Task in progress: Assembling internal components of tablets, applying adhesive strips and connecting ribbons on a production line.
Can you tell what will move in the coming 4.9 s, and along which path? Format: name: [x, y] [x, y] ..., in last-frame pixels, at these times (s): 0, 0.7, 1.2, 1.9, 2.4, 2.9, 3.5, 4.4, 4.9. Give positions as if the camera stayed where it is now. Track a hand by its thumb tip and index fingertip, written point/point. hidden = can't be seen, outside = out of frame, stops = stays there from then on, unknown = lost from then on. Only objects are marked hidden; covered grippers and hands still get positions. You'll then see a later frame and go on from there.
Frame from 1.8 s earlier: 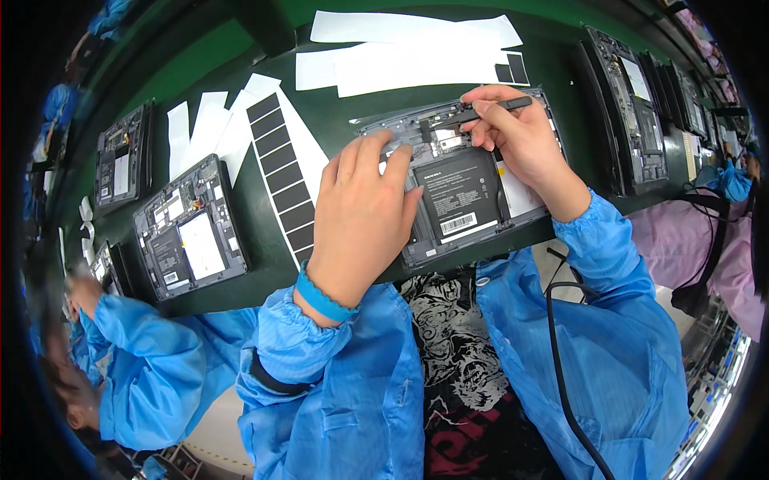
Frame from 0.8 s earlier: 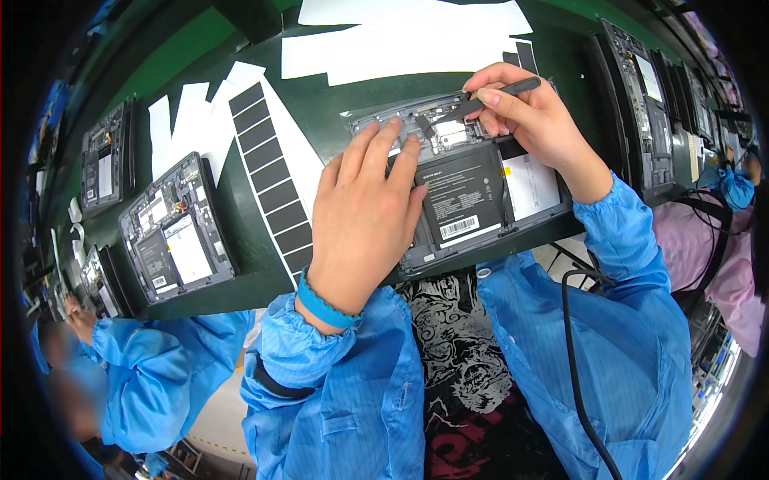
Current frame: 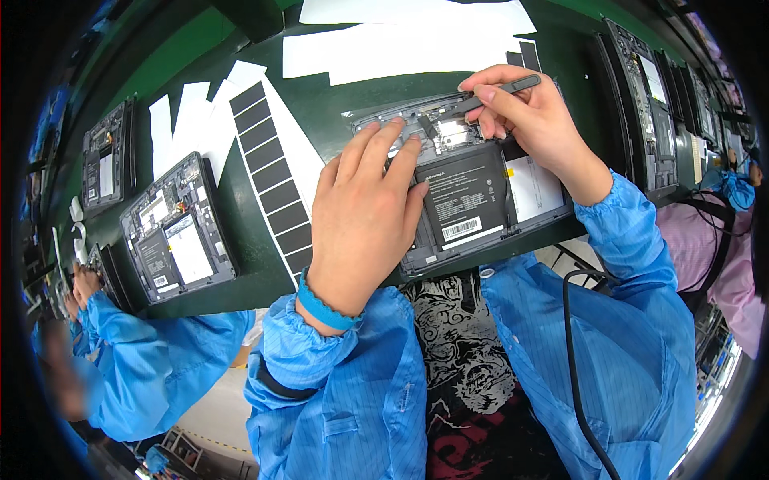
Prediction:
black tweezers: [488, 97] [499, 109] [492, 103] [495, 106] [487, 109] [495, 110] [498, 115] [491, 115] [489, 115]
left hand: [413, 185]/[412, 140] [403, 149]/[399, 119] [403, 134]/[395, 118] [401, 127]/[397, 110] [401, 119]/[399, 103] [412, 120]/[406, 105] [421, 111]/[406, 104] [420, 112]/[405, 107] [418, 108]/[398, 101]
right hand: [480, 89]/[462, 91] [492, 98]/[471, 92] [483, 96]/[461, 91] [492, 95]/[467, 88] [480, 101]/[459, 94] [492, 101]/[468, 91] [489, 108]/[469, 104] [480, 113]/[466, 113] [477, 111]/[466, 112]

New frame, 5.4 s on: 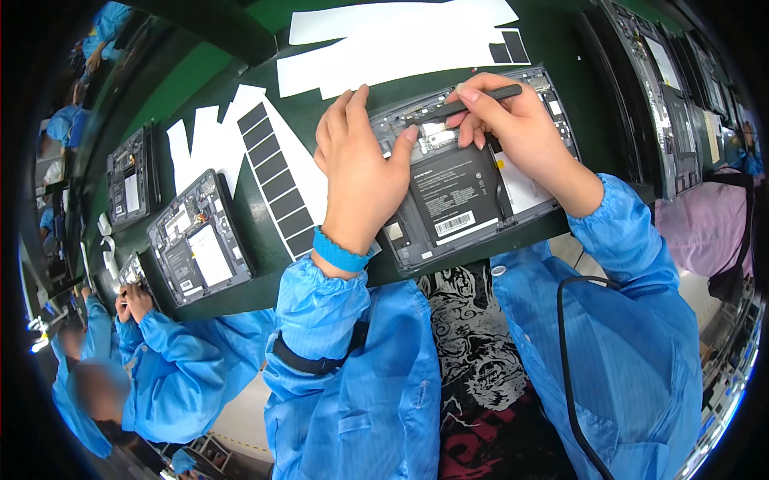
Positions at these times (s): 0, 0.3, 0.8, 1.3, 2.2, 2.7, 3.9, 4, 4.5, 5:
black tweezers: [469, 103] [458, 100] [469, 169] [373, 237] [599, 120] [563, 79] [558, 82] stops
small black adhesive strip: hidden hidden [345, 261] [347, 260] [451, 147] [507, 90] [508, 101] stops
left hand: [407, 134]/[362, 89] [403, 139]/[353, 87] [323, 261]/[311, 234] [343, 262]/[338, 235] [363, 227]/[361, 197] [520, 159]/[506, 113] [532, 178]/[528, 127] stops
right hand: [461, 93]/[449, 105] [465, 85]/[450, 100] [446, 165]/[439, 173] [360, 241]/[363, 237] [585, 104]/[566, 83] [556, 68]/[541, 59] [548, 70]/[534, 63] stops

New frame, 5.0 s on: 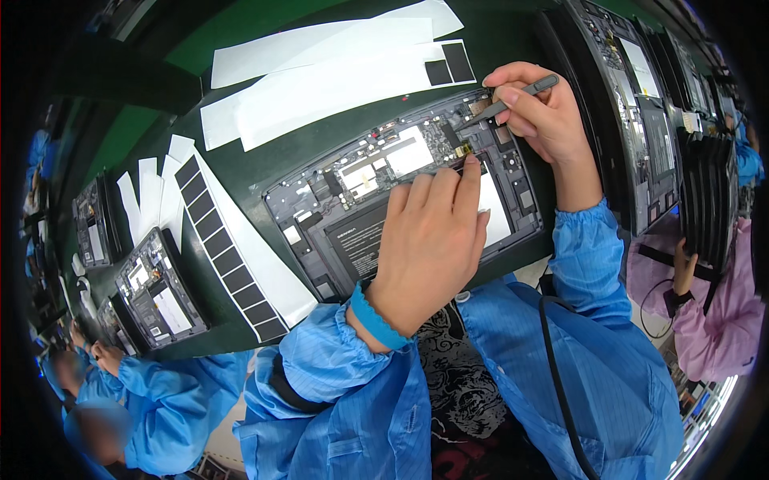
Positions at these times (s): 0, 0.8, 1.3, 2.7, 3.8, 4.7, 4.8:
black tweezers: [508, 102] [508, 102] [513, 102] [516, 110] [516, 105] [510, 48] [495, 44]
right hand: [500, 90]/[483, 81] [502, 91]/[485, 82] [507, 89]/[491, 82] [510, 98]/[494, 89] [511, 89]/[496, 85] [499, 33]/[492, 43] [481, 31]/[479, 40]

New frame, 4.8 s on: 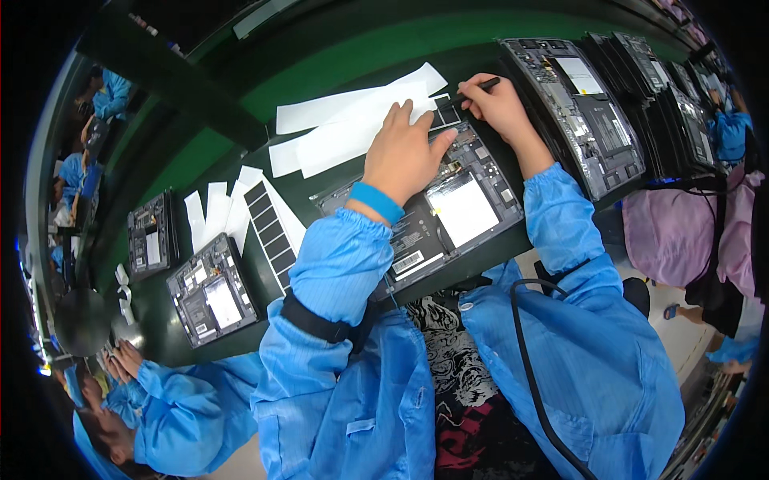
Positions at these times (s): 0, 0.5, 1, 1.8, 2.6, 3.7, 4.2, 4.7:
black tweezers: [471, 92] [469, 99] [469, 97] [460, 122] [443, 136] [444, 138] [453, 128] [462, 122]
black rectangular adhesive patch: [435, 119] [435, 119] [433, 118] [409, 143] [410, 156] [411, 156] [408, 155] hidden
left hand: [452, 134]/[429, 113] [455, 143]/[432, 124] [456, 145]/[433, 124] [391, 144]/[386, 160] [396, 164]/[386, 177] [397, 166]/[383, 177] [397, 168]/[380, 185] [400, 163]/[376, 172]
right hand: [459, 85]/[460, 92] [458, 92]/[458, 98] [458, 91]/[453, 91] [449, 115]/[439, 115] [430, 132]/[423, 131] [429, 140]/[427, 142] [441, 122]/[441, 130] [445, 117]/[446, 126]

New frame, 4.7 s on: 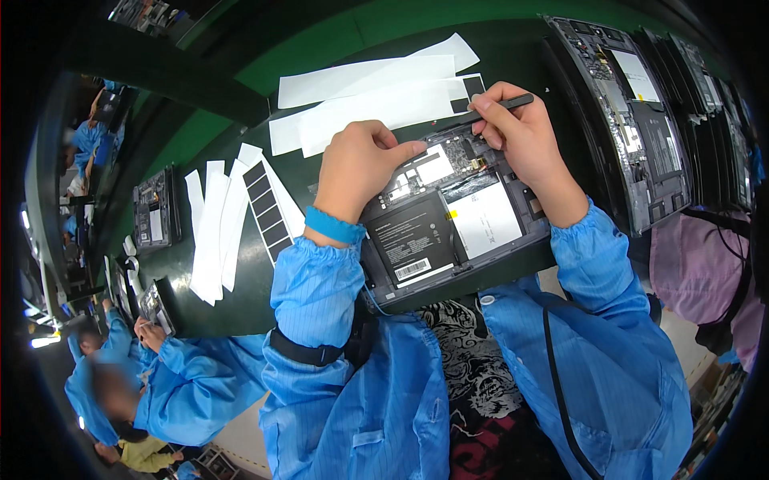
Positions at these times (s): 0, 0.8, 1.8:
open tablet with exposed battery and circuit board: [435, 210] [435, 210] [204, 273]
left hand: [418, 149]/[389, 155] [358, 154]/[351, 143] [180, 324]/[160, 315]
right hand: [474, 101]/[475, 112] [506, 89]/[488, 98] [264, 238]/[244, 210]

